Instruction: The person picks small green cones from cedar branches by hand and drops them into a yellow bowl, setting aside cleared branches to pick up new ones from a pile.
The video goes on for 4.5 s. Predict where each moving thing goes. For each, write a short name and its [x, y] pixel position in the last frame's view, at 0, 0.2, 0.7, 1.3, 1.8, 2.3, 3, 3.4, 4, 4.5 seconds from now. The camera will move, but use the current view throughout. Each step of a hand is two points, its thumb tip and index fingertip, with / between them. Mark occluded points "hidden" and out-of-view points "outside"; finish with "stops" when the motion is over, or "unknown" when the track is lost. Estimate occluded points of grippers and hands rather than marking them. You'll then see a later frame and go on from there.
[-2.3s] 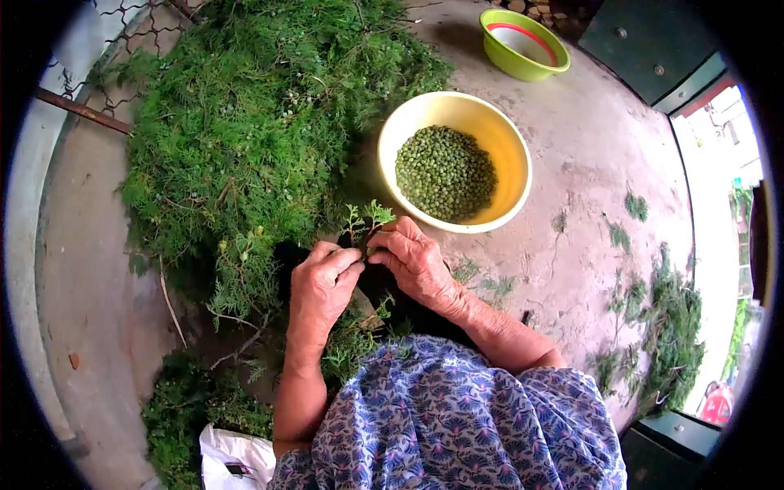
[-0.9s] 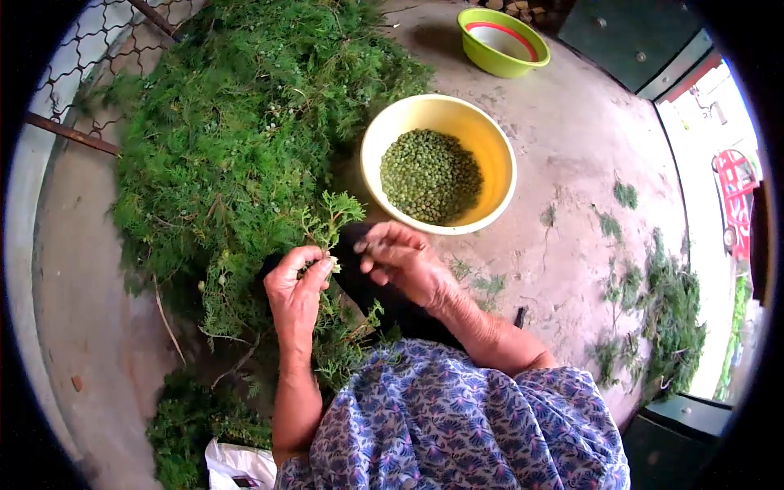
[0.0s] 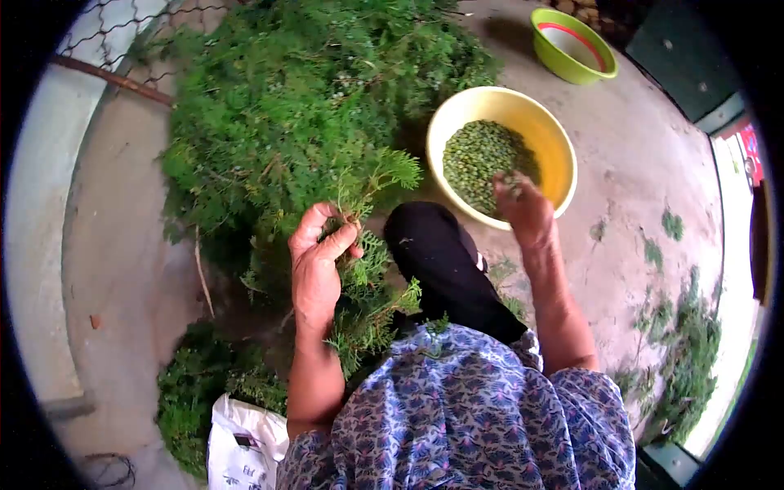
leafy cedar branch: [349, 263] [311, 260] [276, 292] [281, 312] [286, 306] [286, 305] [342, 270] [330, 260] [338, 281] [338, 281]
left hand: [352, 223]/[349, 221] [296, 226]/[294, 217] [222, 270]/[225, 249] [229, 296]/[239, 273] [234, 294]/[238, 272] [215, 290]/[221, 269] [323, 253]/[281, 215] [374, 294]/[371, 275] [353, 265]/[349, 256] [366, 263]/[352, 262]
right hand: [520, 181]/[514, 172] [545, 169]/[542, 161] [465, 193]/[457, 184] [318, 306]/[306, 296] [360, 236]/[357, 228] [384, 257]/[378, 241] [368, 262]/[365, 248] [381, 250]/[376, 239] [368, 257]/[366, 251] [380, 227]/[377, 240]

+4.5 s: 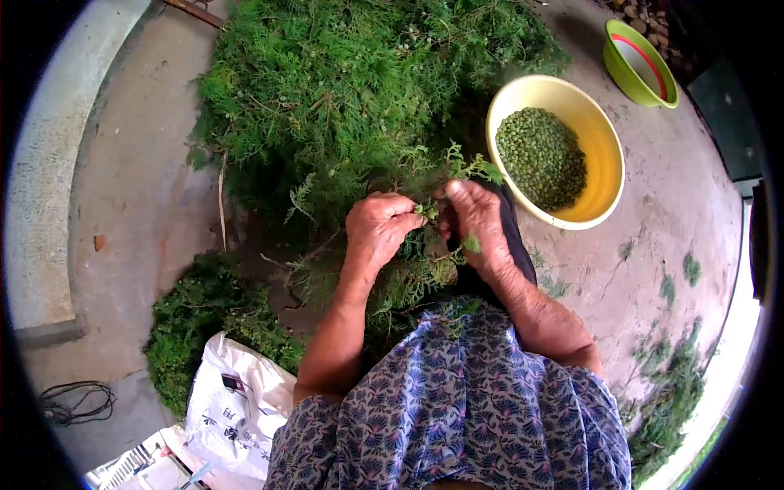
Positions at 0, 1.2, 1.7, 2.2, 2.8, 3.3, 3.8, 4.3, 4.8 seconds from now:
leafy cedar branch: [386, 233] [389, 230] [387, 230] [368, 226] [271, 235] [240, 252] [275, 244] [327, 193] [358, 172]
left hand: [420, 220]/[404, 216] [409, 212]/[402, 203] [399, 212]/[398, 202] [350, 189]/[358, 186] [236, 217]/[248, 203] [192, 250]/[208, 230] [223, 175]/[234, 164] [393, 150]/[383, 137] [225, 258]/[220, 254]
right hand: [447, 185]/[439, 197] [419, 206]/[416, 196] [474, 192]/[462, 184] [603, 159]/[593, 151] [497, 157]/[483, 149] [411, 191]/[399, 186] [357, 258]/[336, 218] [383, 256]/[363, 227] [400, 212]/[383, 199]

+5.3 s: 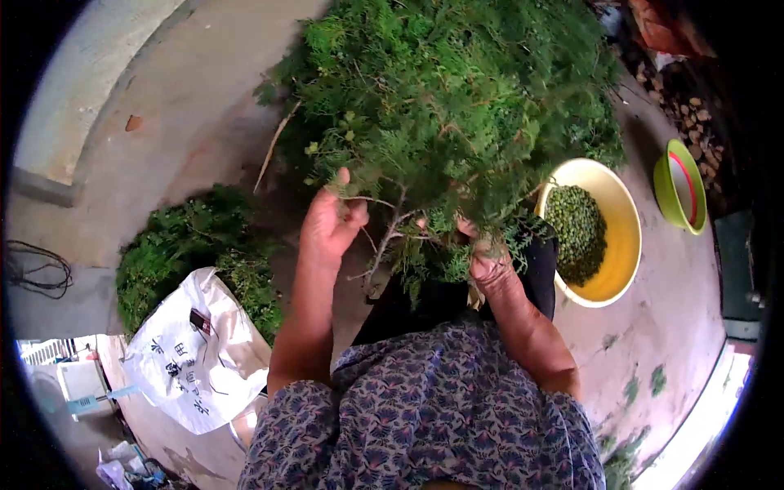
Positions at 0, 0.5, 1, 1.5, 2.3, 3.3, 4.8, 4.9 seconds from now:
leafy cedar branch: [441, 190] [432, 183] [477, 176] [519, 179] [506, 180] [501, 177] [492, 186] [493, 186]
cluster of small green cones: [336, 137] [334, 125] [393, 127] [448, 140] [436, 144] [451, 179] [435, 182] [433, 171]
left hand: [336, 173]/[350, 176] [355, 159]/[352, 146] [439, 160]/[418, 142] [488, 180]/[480, 165] [475, 182]/[469, 173] [481, 188]/[471, 185] [470, 198]/[462, 193] [472, 198]/[463, 193]
right hand: [464, 226]/[456, 207] [464, 242]/[456, 220] [608, 237]/[608, 220] [493, 186]/[510, 166] [504, 198]/[499, 184] [504, 192]/[504, 177] [490, 207]/[491, 191] [488, 208]/[488, 193]

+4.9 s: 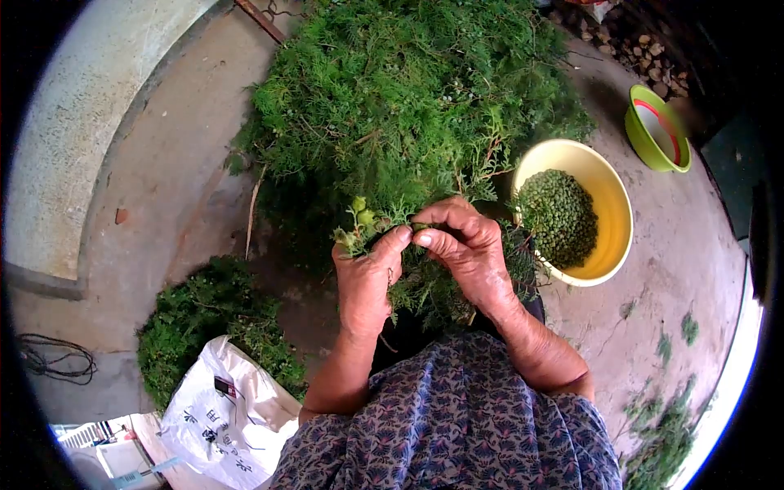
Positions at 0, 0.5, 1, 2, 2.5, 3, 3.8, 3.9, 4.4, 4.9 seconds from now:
leafy cedar branch: [423, 214] [416, 213] [416, 212] [423, 215] [422, 217] [422, 220] [441, 219] [447, 217] [437, 226] [435, 218]
cluster of small green cones: [360, 219] [368, 214] [352, 201] [404, 229] [421, 223] [405, 233] [417, 241] hidden hidden hidden
left hand: [404, 232]/[395, 230] [408, 229]/[400, 231] [392, 224]/[385, 212] [403, 242]/[408, 234] [413, 239]/[418, 239] [415, 239]/[417, 238] [429, 252]/[421, 246] [434, 255]/[429, 243] [346, 204]/[359, 205] [338, 193]/[356, 187]
right hand: [418, 238]/[419, 222] [451, 205]/[440, 195] [433, 219]/[430, 220] [422, 235]/[419, 221] [447, 220]/[435, 202] [436, 229]/[424, 227] [419, 250]/[418, 236] [429, 235]/[425, 231] [593, 197]/[588, 188] [630, 206]/[617, 201]

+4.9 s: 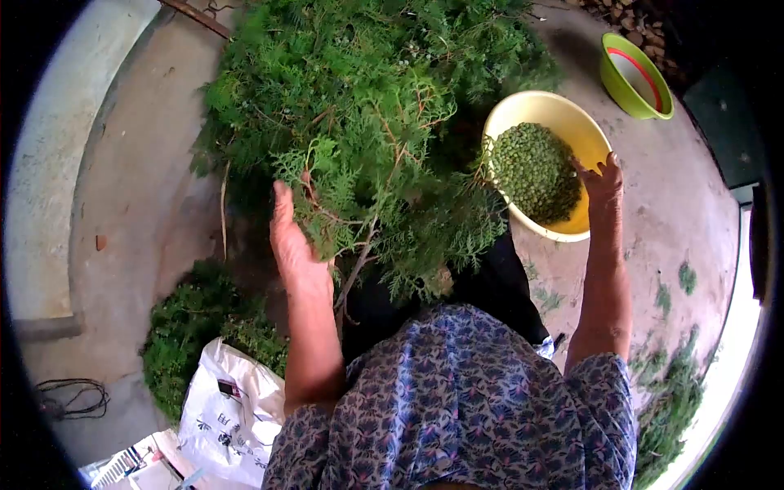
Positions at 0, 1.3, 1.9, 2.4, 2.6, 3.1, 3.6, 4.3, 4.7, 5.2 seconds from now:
leafy cedar branch: [386, 190] [260, 105] [244, 54] [273, 64] [295, 59] [309, 38] [350, 98] [358, 154] [374, 166] [381, 172]
cluster of small green cones: hidden hidden hidden [348, 147] [370, 146] [360, 116] [359, 124] [384, 173] [398, 189] [403, 193]
left hand: [275, 182]/[298, 171] [162, 148]/[172, 128] [123, 92]/[131, 69] [156, 75]/[167, 60] [179, 57]/[193, 49] outside [279, 68]/[285, 64] [355, 203]/[359, 174] [390, 207]/[393, 188] [400, 208]/[397, 199]
right hand: [612, 155]/[597, 150] [365, 220]/[357, 211] [320, 137]/[335, 93] [356, 160]/[343, 138] [377, 159]/[366, 139] [381, 114]/[371, 99] [373, 130]/[366, 123] [398, 173]/[393, 165] [413, 195]/[410, 182] [412, 194]/[415, 179]

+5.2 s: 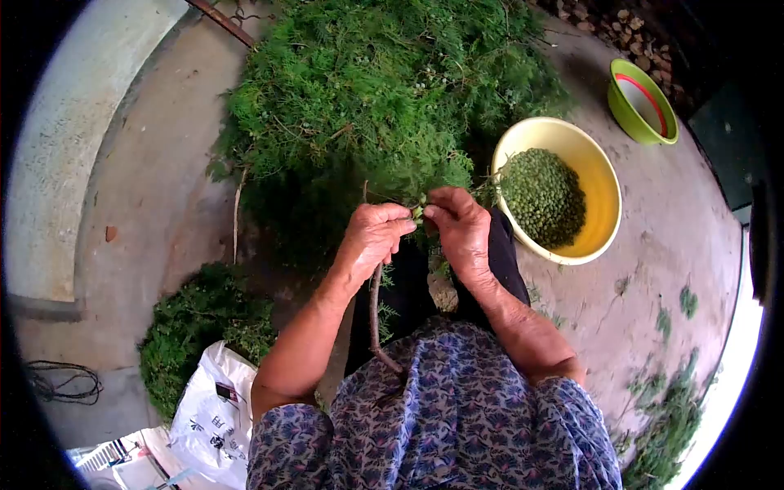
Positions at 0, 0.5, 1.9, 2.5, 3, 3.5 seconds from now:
right hand: [426, 212]/[430, 198] [435, 207]/[433, 189] [454, 178]/[451, 183] [417, 216]/[417, 205] [433, 202]/[429, 201] [422, 214]/[421, 220]

